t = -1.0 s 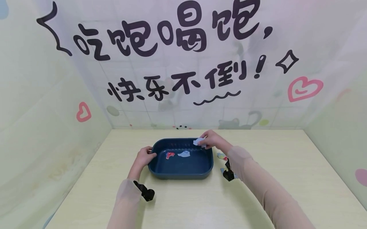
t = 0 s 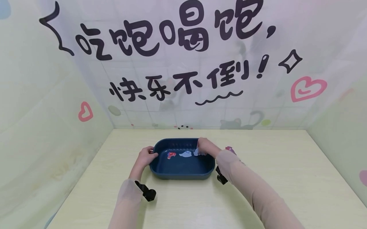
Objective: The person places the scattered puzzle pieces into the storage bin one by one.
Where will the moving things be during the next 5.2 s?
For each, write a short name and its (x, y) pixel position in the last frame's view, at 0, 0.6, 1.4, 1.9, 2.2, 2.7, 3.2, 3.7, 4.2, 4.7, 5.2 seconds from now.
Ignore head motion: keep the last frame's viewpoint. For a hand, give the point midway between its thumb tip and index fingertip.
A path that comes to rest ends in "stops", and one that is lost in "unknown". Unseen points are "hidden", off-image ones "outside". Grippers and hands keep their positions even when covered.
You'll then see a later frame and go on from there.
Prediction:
right hand: (192, 151) (193, 151) (195, 144) (201, 140) (206, 140) (218, 143) (225, 147) stops

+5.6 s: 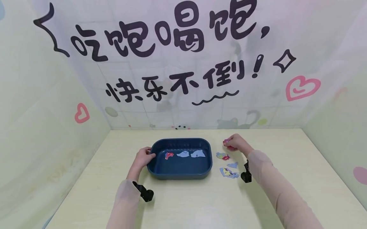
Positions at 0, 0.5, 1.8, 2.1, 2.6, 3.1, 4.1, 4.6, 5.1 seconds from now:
pink puzzle piece: (228, 144) (224, 142) (202, 143) (196, 145) (187, 149) (178, 151) (166, 160) (165, 162) (168, 164)
right hand: (218, 145) (214, 142) (191, 142) (187, 145) (178, 149) (171, 152) (161, 159) (160, 159) (166, 154)

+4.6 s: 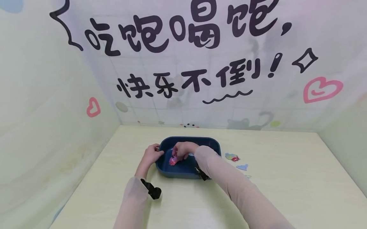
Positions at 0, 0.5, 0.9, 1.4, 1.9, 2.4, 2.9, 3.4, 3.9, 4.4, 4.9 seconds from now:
green, red and blue puzzle piece: (232, 157) (232, 157) (232, 157) (232, 157) (232, 157) (232, 157) (232, 157) (234, 157) (232, 157) (232, 152) (232, 144)
right hand: (168, 157) (174, 152) (184, 148) (196, 144) (204, 143) (217, 142) (226, 149) (227, 157) (225, 157) (225, 150) (224, 142)

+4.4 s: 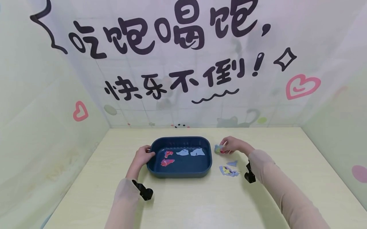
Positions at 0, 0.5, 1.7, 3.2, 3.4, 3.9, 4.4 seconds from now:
green, red and blue puzzle piece: (220, 149) (220, 142) (192, 144) (183, 160) stops
right hand: (214, 149) (213, 141) (186, 142) (178, 158) (179, 154) (185, 149) (195, 141)

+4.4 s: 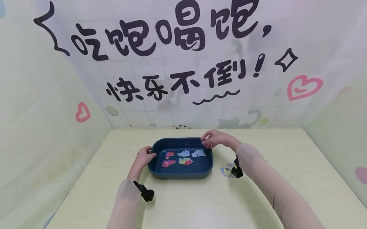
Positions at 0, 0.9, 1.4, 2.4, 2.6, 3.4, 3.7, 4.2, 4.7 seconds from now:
small blue puzzle piece: (231, 165) (231, 165) (231, 165) (233, 164) (233, 164) (228, 153) (225, 151) (212, 147) (199, 151)
right hand: (196, 142) (221, 153) (226, 159) (228, 166) (228, 165) (222, 154) (218, 151) (206, 147) (194, 150)

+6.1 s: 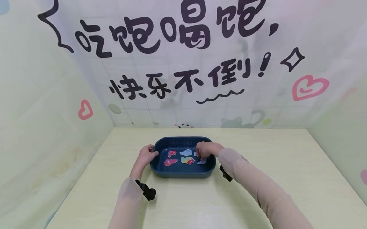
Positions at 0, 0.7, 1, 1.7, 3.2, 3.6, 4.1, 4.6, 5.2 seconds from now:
large blue and yellow puzzle piece: (232, 173) (232, 173) (232, 173) (232, 173) (233, 172) (233, 172) (231, 163) (227, 153) (207, 152)
right hand: (194, 158) (196, 147) (202, 146) (219, 158) (225, 171) (224, 172) (222, 162) (217, 154) (198, 152)

